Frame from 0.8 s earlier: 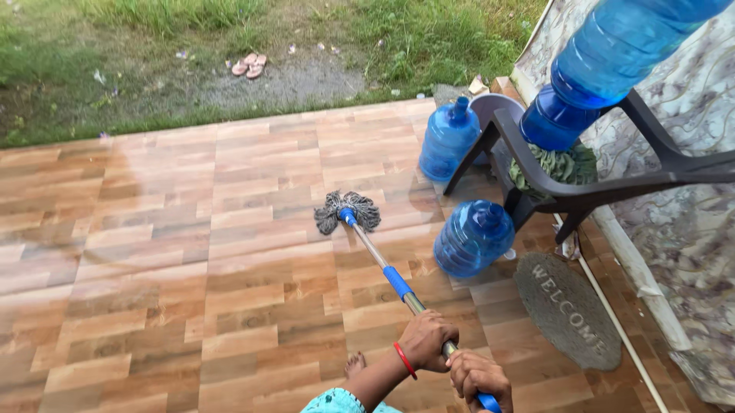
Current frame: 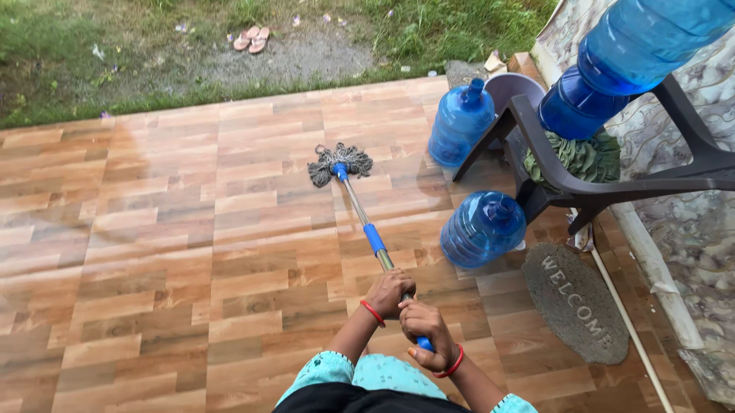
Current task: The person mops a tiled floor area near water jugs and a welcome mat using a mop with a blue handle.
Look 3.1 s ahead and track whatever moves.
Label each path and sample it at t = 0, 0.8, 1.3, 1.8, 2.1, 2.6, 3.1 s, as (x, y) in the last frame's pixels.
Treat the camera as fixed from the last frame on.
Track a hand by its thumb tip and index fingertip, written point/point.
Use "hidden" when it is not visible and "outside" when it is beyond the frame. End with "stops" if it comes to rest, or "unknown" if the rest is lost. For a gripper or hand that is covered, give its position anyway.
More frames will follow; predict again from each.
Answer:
string mop with blue and steel handle: (373, 237) (382, 234) (331, 179) (346, 206) (369, 220) (355, 186) (294, 176)
left hand: (410, 304)/(408, 297) (443, 307)/(441, 297) (379, 239)/(377, 233) (404, 263)/(399, 255) (443, 266)/(434, 260) (425, 236)/(418, 227) (358, 231)/(352, 223)
right hand: (412, 354)/(422, 340) (478, 345)/(465, 333) (374, 253)/(379, 251) (410, 285)/(412, 281) (476, 283)/(467, 283) (451, 240)/(442, 244) (352, 230)/(356, 232)

